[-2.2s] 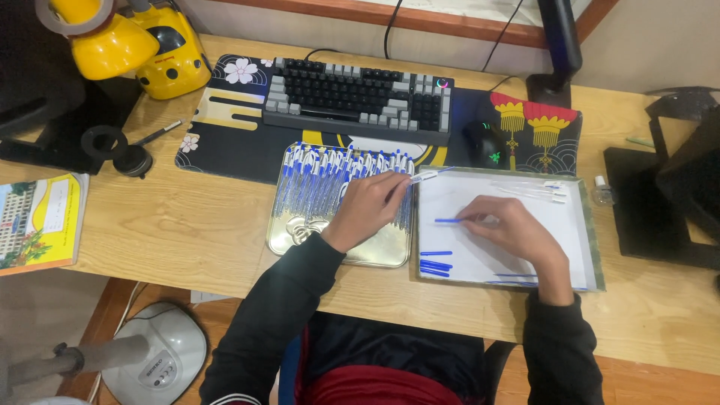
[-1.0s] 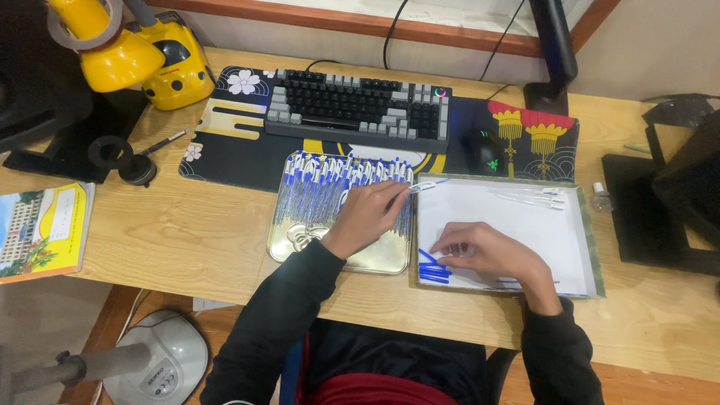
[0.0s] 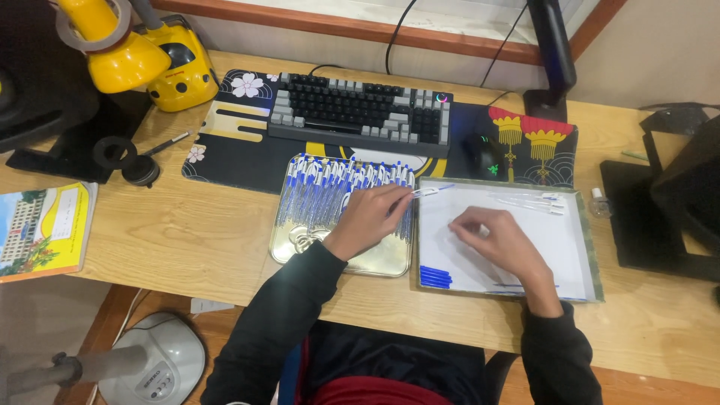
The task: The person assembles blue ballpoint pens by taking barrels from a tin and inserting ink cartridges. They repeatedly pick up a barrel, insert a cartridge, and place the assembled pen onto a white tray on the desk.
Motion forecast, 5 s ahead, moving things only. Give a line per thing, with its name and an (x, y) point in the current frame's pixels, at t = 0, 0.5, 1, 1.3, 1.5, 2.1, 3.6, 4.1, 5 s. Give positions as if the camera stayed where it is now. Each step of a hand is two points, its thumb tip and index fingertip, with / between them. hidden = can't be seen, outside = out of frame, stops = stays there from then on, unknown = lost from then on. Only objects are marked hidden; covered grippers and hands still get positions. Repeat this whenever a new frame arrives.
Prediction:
thin blue ink cartridge: (444, 188) (450, 205) (457, 197) stops
left hand: (411, 198)/(416, 196) (419, 209)/(425, 203) (412, 203)/(418, 196) (410, 200)/(415, 195) (409, 200)/(414, 194) (405, 200)/(412, 195) (410, 195)/(422, 184) stops
right hand: (450, 234)/(449, 231) (460, 216)/(454, 204) (484, 206)/(478, 196) (487, 204)/(481, 194) (488, 204)/(482, 193) (488, 204)/(483, 196) (489, 204)/(485, 195) (486, 209)/(482, 197) (485, 211)/(481, 200)

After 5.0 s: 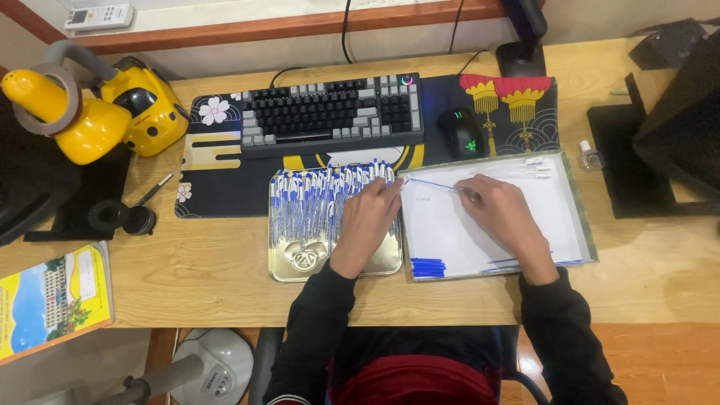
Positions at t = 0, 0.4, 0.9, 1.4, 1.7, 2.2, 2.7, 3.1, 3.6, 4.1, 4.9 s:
clear pen barrel with white clip: (398, 185) (389, 170) (384, 173) (375, 174) (376, 173) (399, 193) (426, 204) (496, 177) (488, 178) (482, 176) (488, 183)
thin blue ink cartridge: (434, 185) (424, 196) (407, 190) (413, 197) (501, 249) (513, 258) (513, 258) (513, 258) (513, 258) (513, 258) hidden
clear pen barrel with white clip: hidden hidden hidden hidden hidden hidden hidden hidden (345, 176) (359, 170) (416, 200)
blue pen plunger: hidden hidden hidden hidden hidden hidden hidden hidden hidden (367, 155) (429, 183)
left hand: (393, 196)/(401, 184) (382, 189)/(388, 174) (380, 187)/(384, 174) (374, 187)/(379, 175) (374, 190)/(378, 170) (398, 204)/(407, 186) (400, 202)/(409, 187) (344, 178)/(342, 169) (350, 185)/(342, 163) (360, 174)/(363, 158) (418, 213)/(421, 190)
right hand: (462, 199)/(456, 188) (447, 213)/(438, 212) (422, 202)/(419, 208) (439, 206)/(431, 205) (528, 248)/(518, 245) (472, 208)/(463, 186) (461, 207)/(452, 197) (510, 186)/(504, 175) (513, 187)/(511, 177) (492, 178)/(493, 174) (420, 237)/(435, 248)

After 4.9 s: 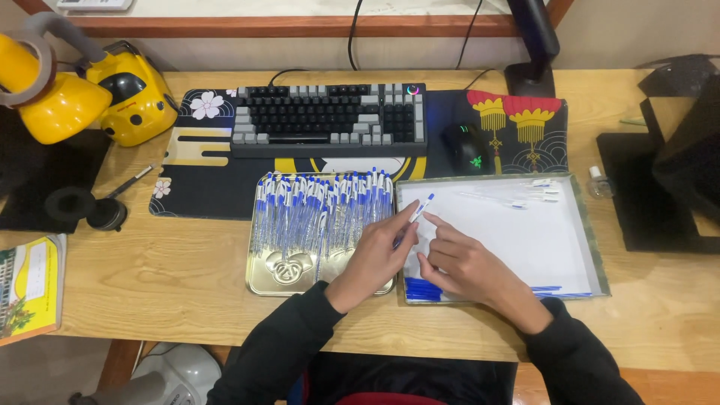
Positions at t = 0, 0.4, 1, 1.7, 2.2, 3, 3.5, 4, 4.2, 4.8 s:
clear pen barrel with white clip: (415, 215) (413, 218) (424, 222) (423, 235) (421, 231) (412, 225) stops
blue pen plunger: (431, 197) (427, 200) (441, 212) (448, 230) (455, 222) (422, 279) stops
left hand: (416, 230)/(421, 204) (414, 233)/(417, 206) (415, 235)/(424, 217) (413, 241)/(427, 229) (409, 242)/(419, 229) (401, 228)/(416, 230) (401, 227)/(411, 229) (399, 225)/(412, 225) stops
right hand: (417, 257)/(433, 270) (411, 262)/(428, 274) (430, 240)/(430, 241) (462, 238)/(448, 228) (476, 230)/(469, 220) (433, 280)/(425, 277) (430, 292)/(421, 284) (433, 295)/(426, 288) (431, 292)/(423, 287) (445, 260)/(435, 250)

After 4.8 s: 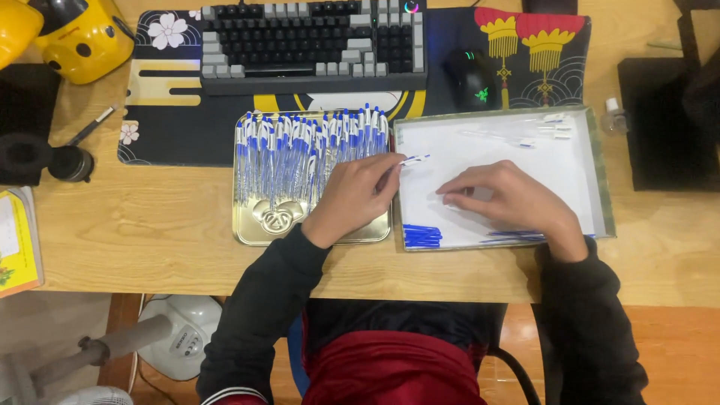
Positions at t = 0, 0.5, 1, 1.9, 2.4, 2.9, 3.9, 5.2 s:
clear pen barrel with white clip: (406, 162) (424, 173) (418, 170) (423, 169) (417, 167) (400, 139) (390, 131) (390, 135)
thin blue ink cartridge: (425, 156) (439, 169) (437, 168) (437, 169) (430, 169) hidden hidden (506, 237)
left hand: (399, 167)/(409, 162) (402, 179)/(421, 166) (398, 170)/(417, 167) (394, 175)/(418, 170) (391, 178)/(417, 170) (371, 161)/(395, 144) (368, 152)/(385, 132) (373, 152)/(385, 130)
right hand: (446, 202)/(436, 192) (443, 184)/(431, 165) (450, 175)/(444, 165) (441, 183)/(431, 167) (441, 178)/(434, 168) (457, 150)/(457, 142) (415, 139)/(416, 134) (516, 238)/(508, 229)

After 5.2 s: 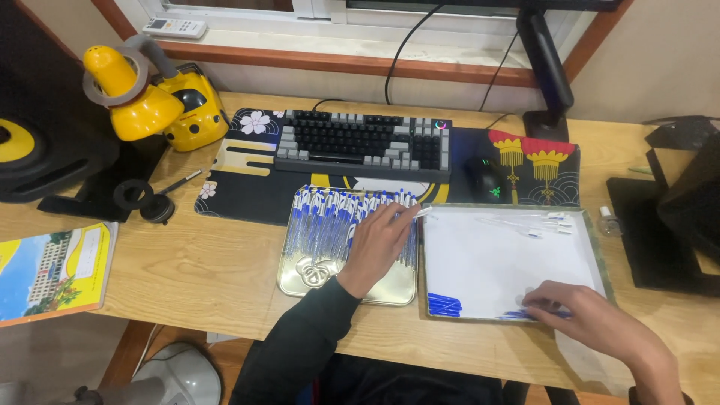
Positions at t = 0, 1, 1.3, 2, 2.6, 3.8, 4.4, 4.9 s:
clear pen barrel with white clip: (422, 213) (490, 217) (521, 223) (527, 215) (520, 219) hidden hidden hidden
clear pen barrel with white clip: hidden hidden hidden hidden (380, 203) (445, 226) (449, 232) (450, 233)
left hand: (407, 225)/(418, 208) (404, 217)/(409, 204) (393, 219)/(395, 203) (382, 222)/(387, 189) (387, 220)/(384, 195) (430, 234)/(451, 215) (433, 237)/(456, 224) (432, 238)/(456, 225)
right hand: (528, 313)/(521, 307) (513, 230)/(508, 218) (549, 231)/(547, 223) (548, 219)/(549, 211) (535, 219)/(532, 204) (448, 279)/(432, 272) (444, 279)/(436, 276) (445, 279)/(439, 279)

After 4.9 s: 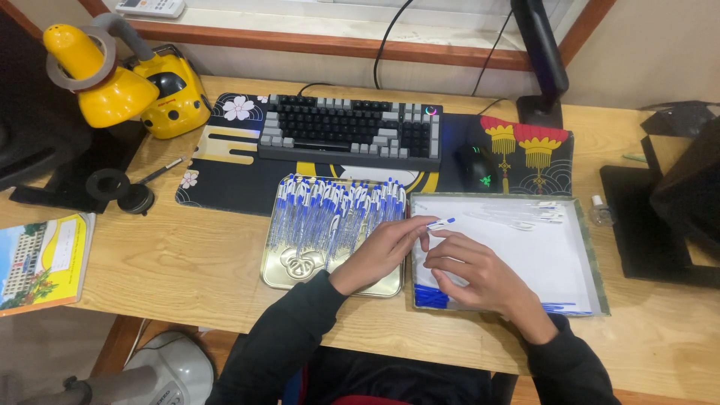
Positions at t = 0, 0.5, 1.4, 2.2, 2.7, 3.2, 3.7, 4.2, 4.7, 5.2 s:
clear pen barrel with white clip: (435, 225) (432, 220) (430, 222) (436, 226) (429, 232) (417, 222) stops
blue pen plunger: (451, 220) (449, 209) (443, 208) (450, 226) (450, 229) (466, 214) (443, 250) (431, 280) (429, 288) (429, 288)
left hand: (418, 230)/(442, 217) (421, 233)/(445, 206) (425, 243)/(438, 209) (418, 235)/(439, 222) (418, 239)/(434, 230) (412, 229)/(422, 221) (409, 224)/(418, 216) stops
right hand: (429, 273)/(424, 273) (428, 270)/(424, 271) (419, 272)/(427, 274) (451, 236)/(443, 223) (465, 238)/(455, 229) (484, 227)/(478, 217) (456, 261)/(451, 253) (441, 288)/(433, 279) (440, 300)/(431, 288) (438, 297)/(429, 286)

